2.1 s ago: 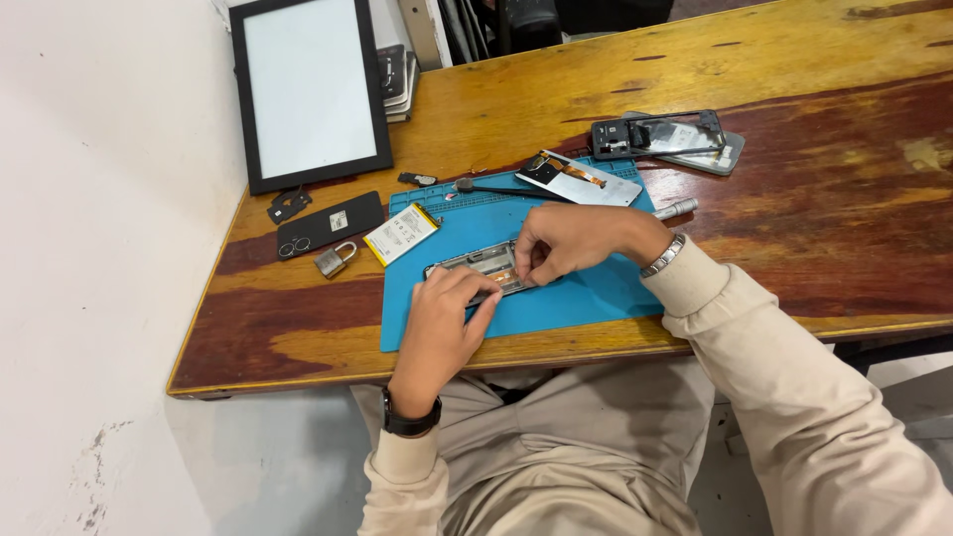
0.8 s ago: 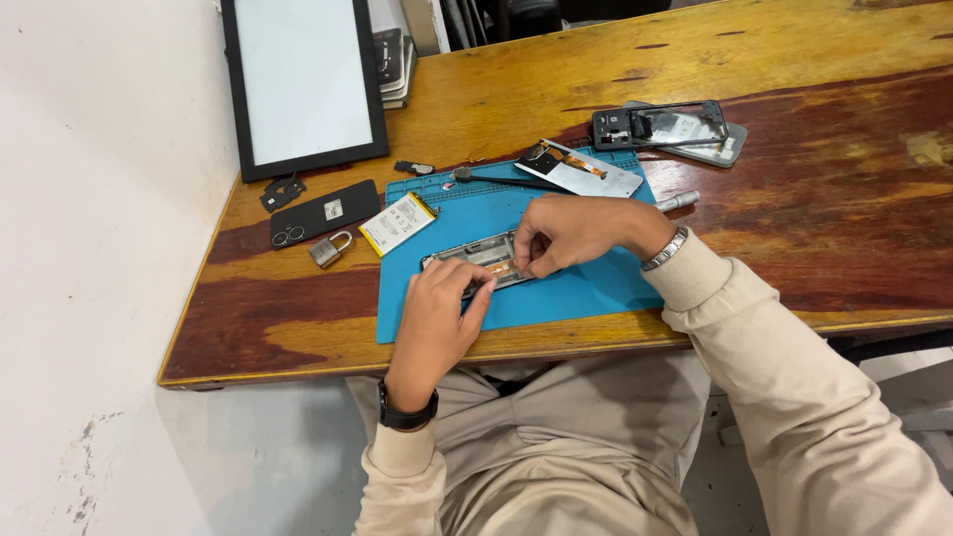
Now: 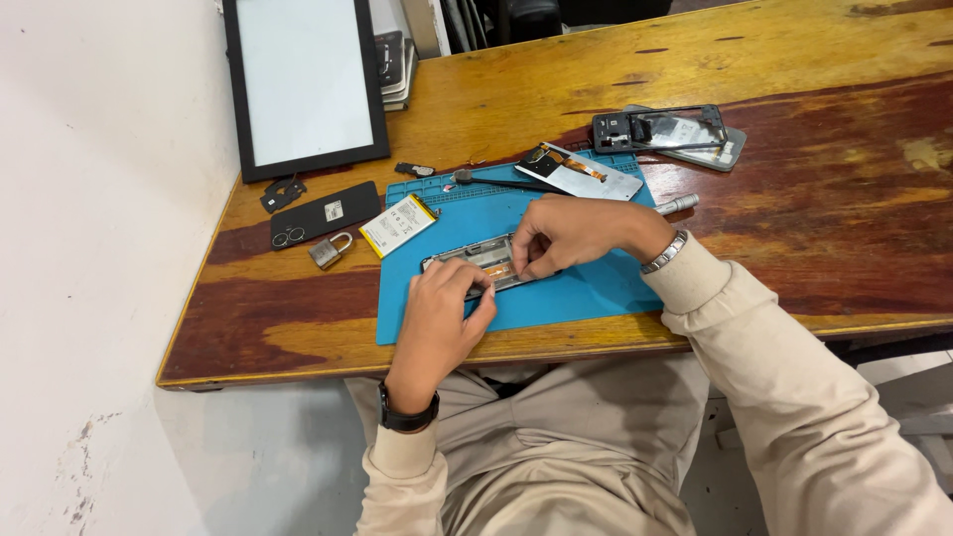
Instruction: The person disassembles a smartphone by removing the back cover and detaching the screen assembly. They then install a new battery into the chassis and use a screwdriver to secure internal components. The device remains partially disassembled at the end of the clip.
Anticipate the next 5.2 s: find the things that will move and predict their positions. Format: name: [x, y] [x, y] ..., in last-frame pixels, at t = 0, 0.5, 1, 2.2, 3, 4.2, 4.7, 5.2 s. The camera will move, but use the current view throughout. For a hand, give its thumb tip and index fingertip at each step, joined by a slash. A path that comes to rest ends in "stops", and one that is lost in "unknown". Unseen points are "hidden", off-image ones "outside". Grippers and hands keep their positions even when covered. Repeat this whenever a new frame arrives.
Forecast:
open smartphone chassis: [488, 264] [503, 267] [512, 264] [510, 257] [507, 251] stops
left hand: [494, 293]/[487, 286] [512, 298]/[508, 284] [521, 299]/[523, 284] [511, 280]/[511, 276] [510, 273]/[508, 268] [515, 281]/[511, 271] [526, 283]/[524, 269] [528, 283]/[522, 269]
right hand: [532, 280]/[524, 279] [548, 284]/[541, 282] [554, 282]/[547, 279] [550, 275]/[547, 272] [547, 269]/[542, 267] [551, 273]/[546, 270] [550, 269]/[547, 266] [553, 264]/[545, 260]

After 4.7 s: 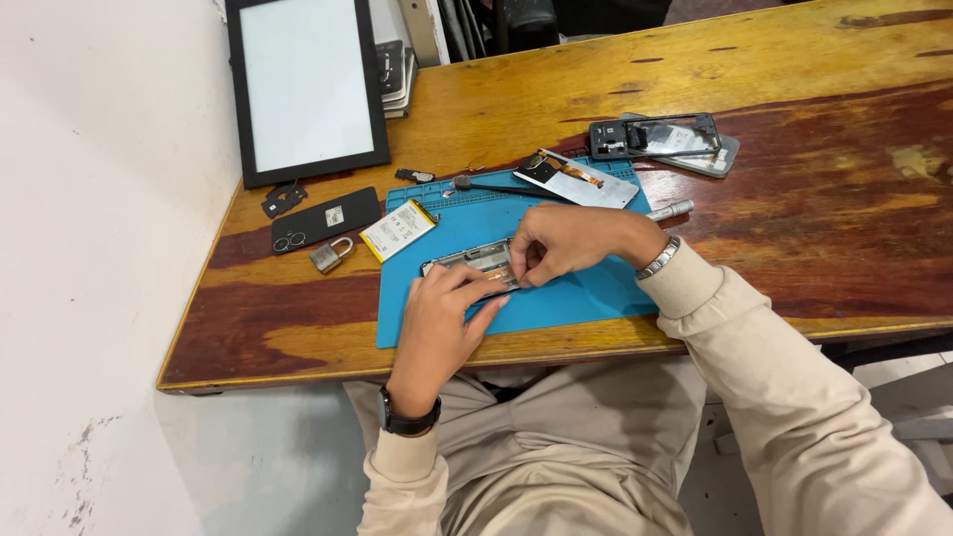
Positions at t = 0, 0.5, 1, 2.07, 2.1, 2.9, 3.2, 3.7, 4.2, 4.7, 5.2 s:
left hand: [505, 303]/[503, 289] [507, 302]/[501, 288] [507, 297]/[503, 285] [493, 286]/[493, 279] [494, 286]/[493, 279] [488, 285]/[488, 281] [486, 286]/[483, 281] [481, 285]/[484, 279] [476, 293]/[475, 284] [459, 292]/[461, 283] [471, 297]/[465, 272]

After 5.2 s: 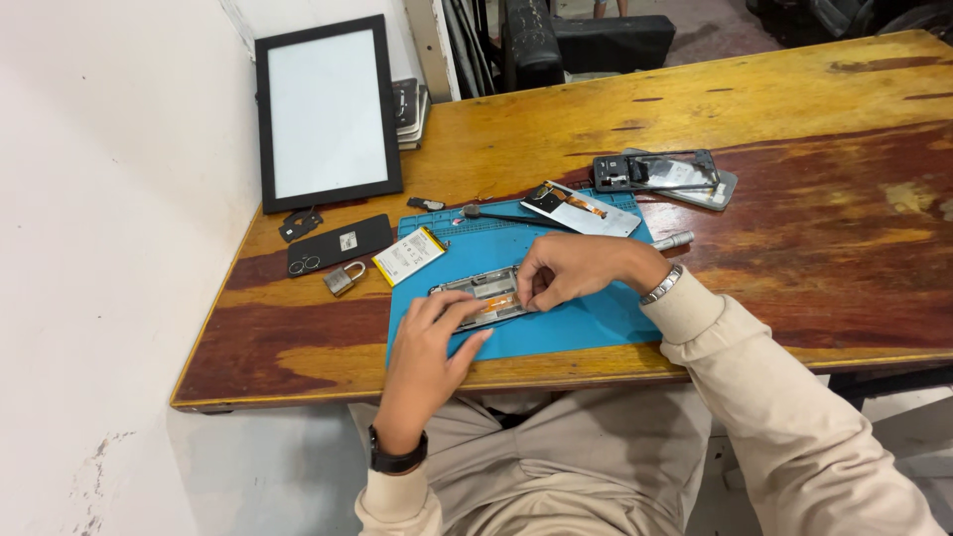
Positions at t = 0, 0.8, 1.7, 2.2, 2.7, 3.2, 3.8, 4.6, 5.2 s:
left hand: [487, 334]/[481, 309] [518, 312]/[519, 302] [521, 320]/[517, 308] [525, 320]/[518, 306] [516, 314]/[514, 306] [522, 318]/[516, 305] [518, 317]/[520, 305] [525, 320]/[518, 305] [514, 310]/[515, 304]

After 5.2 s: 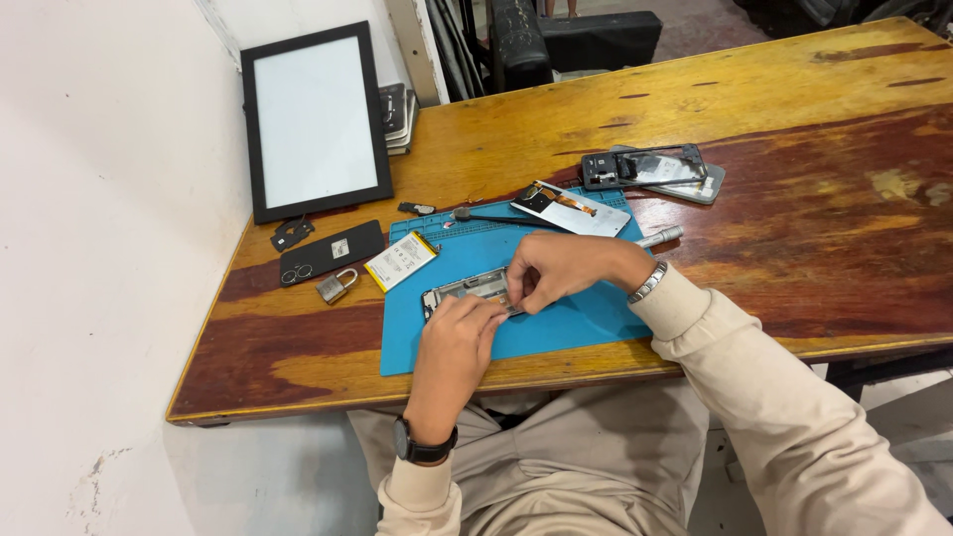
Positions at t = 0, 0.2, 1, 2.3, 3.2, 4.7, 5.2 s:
left hand: [502, 318]/[502, 311] [502, 318]/[501, 312] [502, 322]/[504, 311] [491, 328]/[508, 315] stops

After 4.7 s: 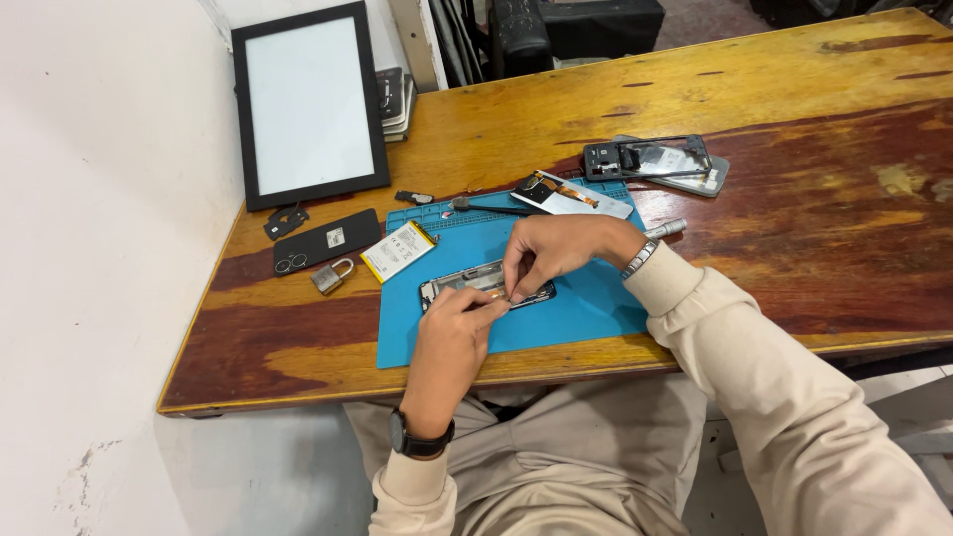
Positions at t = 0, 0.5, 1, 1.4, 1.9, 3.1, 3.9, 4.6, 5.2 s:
left hand: [486, 320]/[507, 301] [493, 317]/[504, 305] [501, 313]/[501, 306] [495, 319]/[499, 309] [509, 316]/[503, 303] [478, 329]/[473, 316] [471, 332]/[467, 317] [474, 331]/[456, 291] [472, 329]/[448, 285]
right hand: [517, 303]/[513, 300] [518, 305]/[512, 302] [517, 305]/[511, 303] [518, 306]/[512, 305] [517, 303]/[514, 300] [508, 310]/[510, 303] [495, 314]/[505, 302] [480, 317]/[497, 301] [458, 320]/[470, 301]

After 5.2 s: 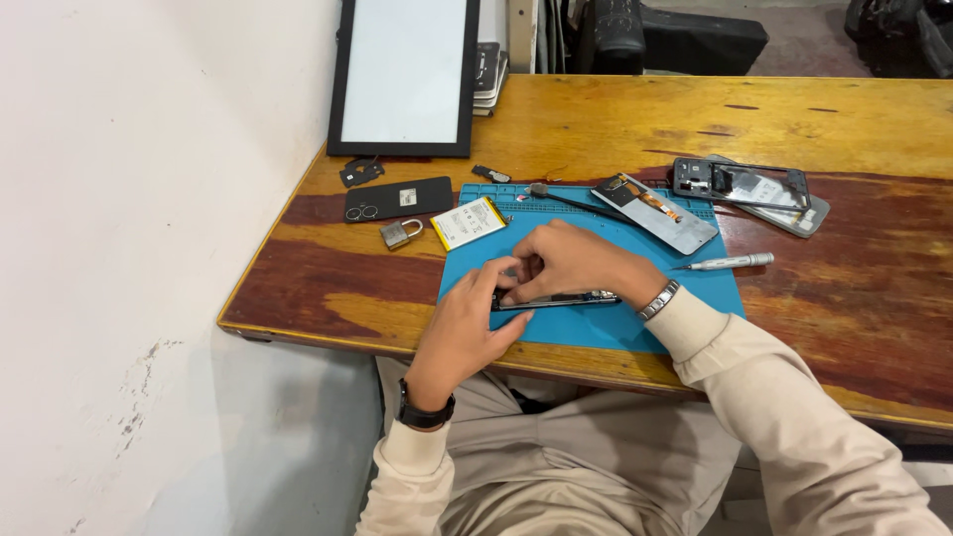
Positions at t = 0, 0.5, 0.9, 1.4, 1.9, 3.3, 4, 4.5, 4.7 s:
open smartphone chassis: [551, 284] [552, 285] [549, 282] [562, 305] [565, 309] [508, 230] [503, 244] [524, 247] [525, 238]
phone screen assembly with orange flex cable: [654, 213] [654, 213] [654, 213] [654, 213] [654, 213] [648, 216] [642, 176] [578, 219] [586, 224]
left hand: [528, 313]/[515, 263] [529, 315]/[516, 264] [531, 318]/[500, 311] [533, 325]/[505, 285] [530, 370]/[525, 298] [475, 257]/[518, 244] [482, 271]/[517, 252] [510, 281]/[546, 252] [506, 269]/[543, 248]
right hand: [514, 302]/[530, 285] [530, 296]/[545, 275] [561, 321]/[548, 257] [574, 330]/[553, 277] [577, 275]/[580, 255] [633, 243]/[649, 207] [650, 186]/[641, 178] [559, 235]/[571, 218] [555, 242]/[577, 161]

